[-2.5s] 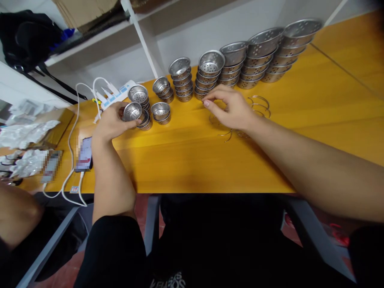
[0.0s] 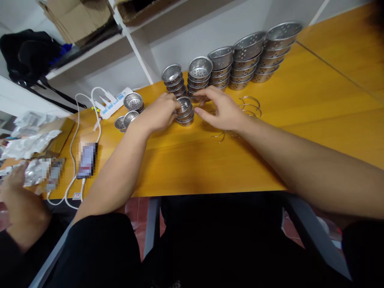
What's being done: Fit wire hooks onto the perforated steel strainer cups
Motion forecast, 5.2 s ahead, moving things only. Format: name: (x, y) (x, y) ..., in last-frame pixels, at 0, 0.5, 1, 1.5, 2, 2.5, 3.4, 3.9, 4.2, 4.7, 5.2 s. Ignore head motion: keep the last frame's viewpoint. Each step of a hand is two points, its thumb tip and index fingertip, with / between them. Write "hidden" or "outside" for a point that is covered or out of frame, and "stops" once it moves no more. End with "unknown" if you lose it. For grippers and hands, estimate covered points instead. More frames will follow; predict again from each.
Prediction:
small perforated steel strainer cup: (184, 106) (191, 108) (189, 105) (186, 103) (205, 101) (202, 104) (197, 106) stops
small perforated steel strainer cup: (185, 114) (192, 117) (192, 115) (193, 113) (195, 112) (206, 124) (202, 119) (196, 122) (196, 122) (197, 123) (194, 120)
small perforated steel strainer cup: (186, 121) (192, 123) (192, 120) (195, 124) (190, 123) (191, 119) (180, 108) stops
thin curved wire hook: hidden hidden hidden hidden hidden hidden (220, 119) (223, 105) (216, 98) (204, 101) (206, 96)
left hand: (178, 117)/(181, 114) (201, 125)/(187, 99) (200, 119)/(191, 101) (198, 120)/(191, 103) (200, 125)/(191, 102) (207, 137)/(206, 114) (204, 131)/(197, 110) (206, 133)/(197, 113) (206, 135)/(199, 111) (208, 136)/(202, 115) (206, 132)/(196, 110)
right hand: (190, 114)/(188, 100) (189, 123)/(196, 112) (191, 116)/(199, 110) (198, 107)/(204, 103) (210, 107)/(214, 105) (207, 110)/(211, 108) (230, 114)/(229, 117) (227, 107)/(227, 109) (212, 100)/(213, 98) (193, 100)/(193, 99) (197, 95)/(203, 99)

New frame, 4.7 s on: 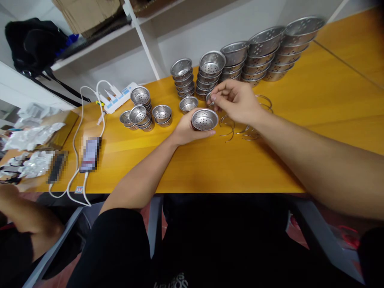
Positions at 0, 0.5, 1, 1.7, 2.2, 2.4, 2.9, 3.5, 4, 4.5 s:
small perforated steel strainer cup: (205, 120) (202, 117) (203, 115) (202, 116) (203, 116) (203, 116) (199, 115) stops
thin curved wire hook: (213, 98) (216, 92) (218, 91) (207, 107) (206, 108) (206, 108) (206, 114) (205, 116) (209, 109) (199, 116)
left hand: (215, 134)/(210, 112) (213, 130)/(203, 107) (210, 127)/(202, 105) (214, 129)/(200, 107) (216, 131)/(201, 108) (217, 129)/(202, 109) (208, 120)/(202, 110) (213, 128)/(203, 109) (211, 124)/(199, 106) (212, 124)/(200, 106)
right hand: (203, 96)/(201, 95) (208, 91)/(212, 95) (210, 90)/(216, 92) (198, 110)/(209, 109) (200, 112)/(209, 111) (200, 113)/(206, 110) (204, 121)/(209, 114) (202, 126)/(211, 117) (203, 112)/(207, 110) (207, 124)/(199, 122)

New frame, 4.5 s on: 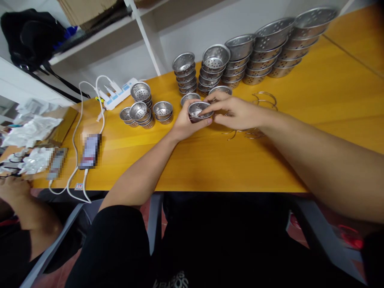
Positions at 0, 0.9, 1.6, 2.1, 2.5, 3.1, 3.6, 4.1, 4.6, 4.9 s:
small perforated steel strainer cup: (199, 111) (186, 93) (161, 100) (161, 102) stops
small perforated steel strainer cup: (190, 99) (190, 99) (190, 99) (190, 99) (190, 99) (198, 114) (197, 111) (196, 109) (192, 109) (191, 110)
thin curved wire hook: hidden hidden hidden hidden hidden (231, 114) (230, 113) (229, 116) (227, 114) (223, 114)
left hand: (213, 122)/(201, 103) (199, 108)/(182, 80) (167, 111)/(160, 95) (167, 111)/(161, 94) (191, 110)/(187, 90) (200, 125)/(197, 104) (201, 121)/(193, 97) (202, 119)/(193, 99) (205, 120)/(192, 101) (204, 120)/(191, 102)
right hand: (209, 121)/(200, 120) (217, 86)/(212, 94) (208, 95)/(201, 89) (207, 95)/(203, 94) (213, 91)/(205, 90) (235, 96)/(229, 96) (240, 112)/(242, 113) (238, 114)/(236, 118) (236, 109)/(234, 111) (230, 109)/(227, 111)

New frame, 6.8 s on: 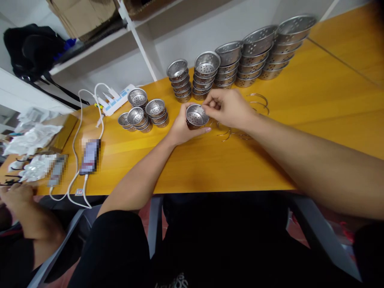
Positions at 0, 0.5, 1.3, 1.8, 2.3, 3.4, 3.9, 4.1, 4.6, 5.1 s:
small perforated steel strainer cup: (197, 116) (199, 116) (194, 113) (194, 113) (195, 113) (191, 110) (194, 113) (197, 116) (196, 118) (193, 115)
thin curved wire hook: (203, 106) (200, 107) (198, 114) (198, 114) (198, 115) (198, 109) (197, 113) (201, 114) (200, 117) (200, 112)
left hand: (209, 131)/(197, 104) (211, 131)/(198, 106) (205, 126)/(197, 106) (204, 125)/(196, 104) (203, 125)/(196, 103) (201, 121)/(191, 96) (204, 124)/(194, 101) (204, 128)/(197, 105) (204, 131)/(198, 109) (203, 126)/(195, 106)
right hand: (195, 109)/(203, 110) (193, 109)/(198, 107) (194, 122)/(204, 114) (193, 124)/(204, 116) (193, 124)/(203, 118) (200, 115)/(197, 114) (202, 122)/(195, 119) (204, 121)/(202, 119) (201, 123)/(198, 118) (198, 118)/(195, 114)

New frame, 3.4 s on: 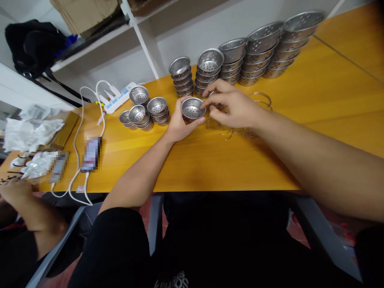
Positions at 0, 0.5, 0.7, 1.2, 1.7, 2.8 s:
small perforated steel strainer cup: (193, 109) (196, 112) (199, 114) (197, 117) (195, 114) (194, 110)
thin curved wire hook: (200, 107) (199, 112) (203, 113) (202, 116) (202, 110) hidden
left hand: (203, 119)/(193, 94) (205, 123)/(195, 100) (206, 127)/(199, 103) (206, 129)/(200, 108) (205, 125)/(197, 104) (203, 122)/(193, 97)
right hand: (202, 114)/(199, 113) (203, 121)/(197, 117) (206, 120)/(204, 118) (203, 121)/(200, 117) (200, 117)/(197, 112) (205, 106)/(194, 99)

